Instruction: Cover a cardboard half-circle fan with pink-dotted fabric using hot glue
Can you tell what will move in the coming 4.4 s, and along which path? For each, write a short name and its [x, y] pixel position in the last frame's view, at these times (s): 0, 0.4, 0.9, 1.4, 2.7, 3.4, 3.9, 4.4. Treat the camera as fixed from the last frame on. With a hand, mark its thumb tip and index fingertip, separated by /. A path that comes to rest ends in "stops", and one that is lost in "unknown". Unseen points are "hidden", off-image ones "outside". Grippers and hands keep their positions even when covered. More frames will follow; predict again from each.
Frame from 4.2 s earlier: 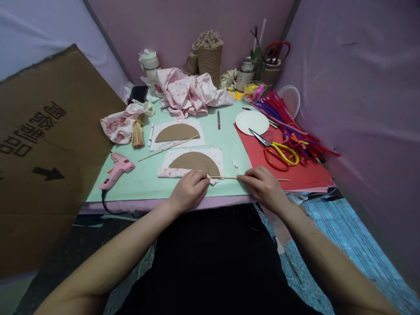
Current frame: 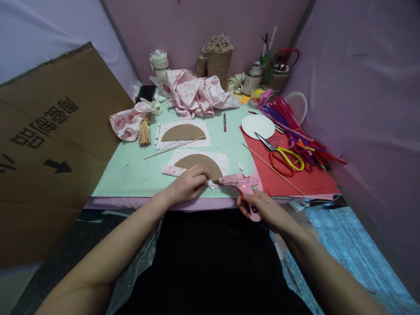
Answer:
pink hot glue gun: [244, 185] [244, 185] [248, 186] [251, 187] [274, 179] [138, 151] [133, 161] [134, 161]
left hand: [207, 181]/[207, 188] [207, 181]/[207, 188] [207, 182]/[207, 188] [207, 181]/[206, 188] [210, 183]/[213, 184] [141, 171]/[138, 179] [134, 172]/[126, 171] [190, 173]/[190, 166]
right hand: [240, 194]/[238, 206] [240, 195]/[239, 207] [244, 198]/[246, 214] [247, 201]/[251, 217] [265, 191]/[249, 190] [258, 171]/[257, 163] [271, 164]/[269, 163] [271, 164]/[272, 166]

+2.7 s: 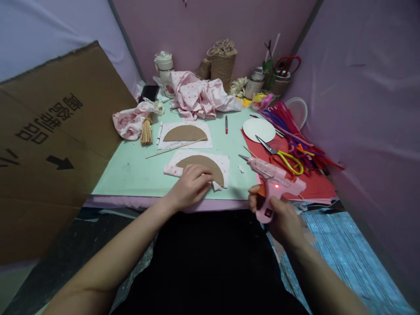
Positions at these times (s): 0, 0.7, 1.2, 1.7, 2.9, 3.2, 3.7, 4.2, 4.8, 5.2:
pink hot glue gun: [275, 181] [140, 150] [134, 160] stops
long bamboo skewer: [273, 171] [273, 171] [271, 169] [273, 169] [273, 144] [278, 156] [261, 196] [260, 192] stops
left hand: [212, 183]/[214, 185] [143, 170]/[139, 177] [135, 171]/[126, 169] [192, 173]/[192, 166] [214, 180]/[216, 177] [242, 188]/[242, 195] [228, 196]/[229, 196] [213, 184]/[215, 188] [210, 187]/[214, 190] [211, 187]/[214, 190]
right hand: [266, 193]/[250, 192] [259, 173]/[258, 165] [271, 167]/[270, 166] [271, 167]/[272, 169] [272, 138]/[272, 141] [284, 146]/[287, 151] [262, 198]/[248, 194] [251, 191]/[238, 186] [244, 191]/[232, 187] [242, 191]/[231, 188]

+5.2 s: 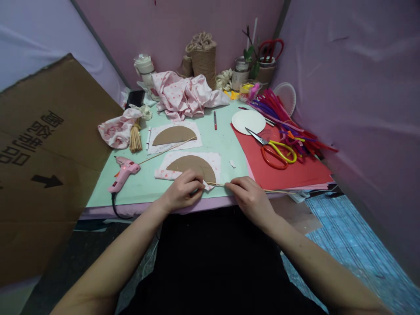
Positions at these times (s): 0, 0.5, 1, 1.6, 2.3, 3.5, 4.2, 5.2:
long bamboo skewer: [249, 188] [249, 189] [246, 189] [246, 189] [244, 191] [238, 196] stops
left hand: [202, 187]/[205, 190] [203, 186]/[206, 187] [207, 182]/[207, 182] [209, 175]/[209, 176] [201, 186]/[208, 182] [203, 184]/[207, 181] stops
right hand: [234, 188]/[223, 186] [233, 188]/[223, 185] [233, 188]/[223, 185] [234, 189]/[222, 186] [235, 188]/[221, 185] [210, 184]/[211, 184] [212, 182]/[213, 182] [212, 188]/[207, 183]

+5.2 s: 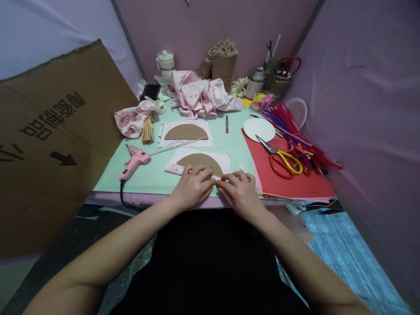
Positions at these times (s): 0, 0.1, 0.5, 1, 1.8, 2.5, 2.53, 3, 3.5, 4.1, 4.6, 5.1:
pink hot glue gun: [136, 158] [136, 158] [137, 159] [218, 175] [266, 184] [260, 184] [260, 184] [253, 184] [246, 184] [247, 185] [249, 187] [257, 179]
left hand: [214, 184]/[214, 183] [212, 184]/[214, 180] [136, 165]/[123, 166] [205, 191]/[204, 190] [217, 174]/[219, 178] [222, 176]/[220, 178] [222, 176]/[219, 179] [215, 185]/[214, 186] stops
right hand: [220, 187]/[215, 182] [220, 187]/[216, 180] [223, 190]/[219, 181] [217, 202]/[214, 189] [256, 191]/[243, 191] [250, 190]/[242, 198] [250, 190]/[242, 198] [245, 192]/[243, 206] [241, 192]/[243, 206] [243, 193]/[248, 208] [246, 198]/[255, 212] [247, 189]/[242, 185]

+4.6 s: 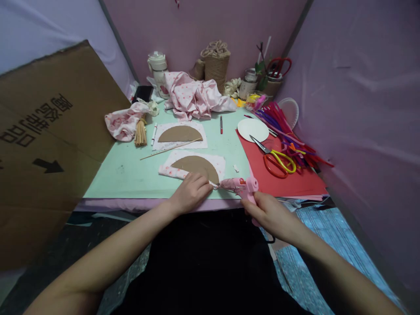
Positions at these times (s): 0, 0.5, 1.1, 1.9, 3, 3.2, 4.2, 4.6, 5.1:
pink hot glue gun: [244, 188] [251, 181] [159, 163] [119, 166] stops
long bamboo skewer: [238, 195] [238, 195] [238, 195] [238, 195] [238, 195] [238, 195] [238, 195] [238, 195] [250, 197]
left hand: [211, 187]/[210, 188] [211, 187]/[211, 188] [149, 188]/[152, 180] [195, 200]/[201, 195] [203, 190]/[209, 191] [205, 191]/[214, 187] [206, 188]/[213, 185] [202, 188]/[211, 183] [191, 180]/[199, 177]
right hand: [241, 199]/[251, 213] [242, 190]/[237, 187] [213, 199]/[201, 180] [220, 202]/[212, 195] [218, 193]/[218, 193] [221, 193]/[221, 192] [216, 196]/[217, 194] [232, 189]/[230, 179] [248, 196]/[249, 192]

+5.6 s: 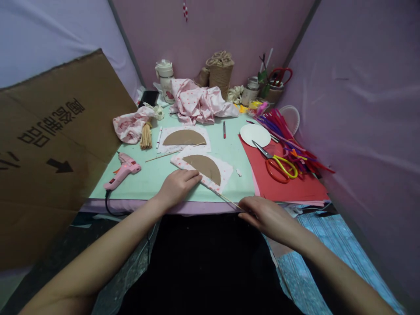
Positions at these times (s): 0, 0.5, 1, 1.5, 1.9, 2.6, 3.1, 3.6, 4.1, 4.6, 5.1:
long bamboo skewer: [245, 213] [250, 217] [233, 225] [180, 186] [168, 225] [169, 230] stops
cardboard half-circle with pink-dotted fabric: [203, 168] [204, 168] [207, 160] [216, 110] [206, 164] stops
left hand: [195, 181]/[202, 179] [192, 181]/[188, 174] [207, 170]/[195, 157] [203, 123]/[204, 106] [199, 170]/[201, 158] [188, 181]/[194, 183] [191, 184]/[191, 183] [193, 179]/[193, 184] [194, 179]/[193, 183] [194, 179]/[202, 179] [194, 179]/[203, 179]
right hand: [241, 213]/[242, 212] [222, 176]/[217, 171] [220, 173]/[212, 167] [231, 163]/[237, 146] [213, 186]/[210, 187] [213, 179]/[215, 184] [213, 179]/[215, 183] [213, 176]/[214, 180] [211, 172]/[212, 175] [209, 168]/[213, 173] [211, 184]/[206, 182]

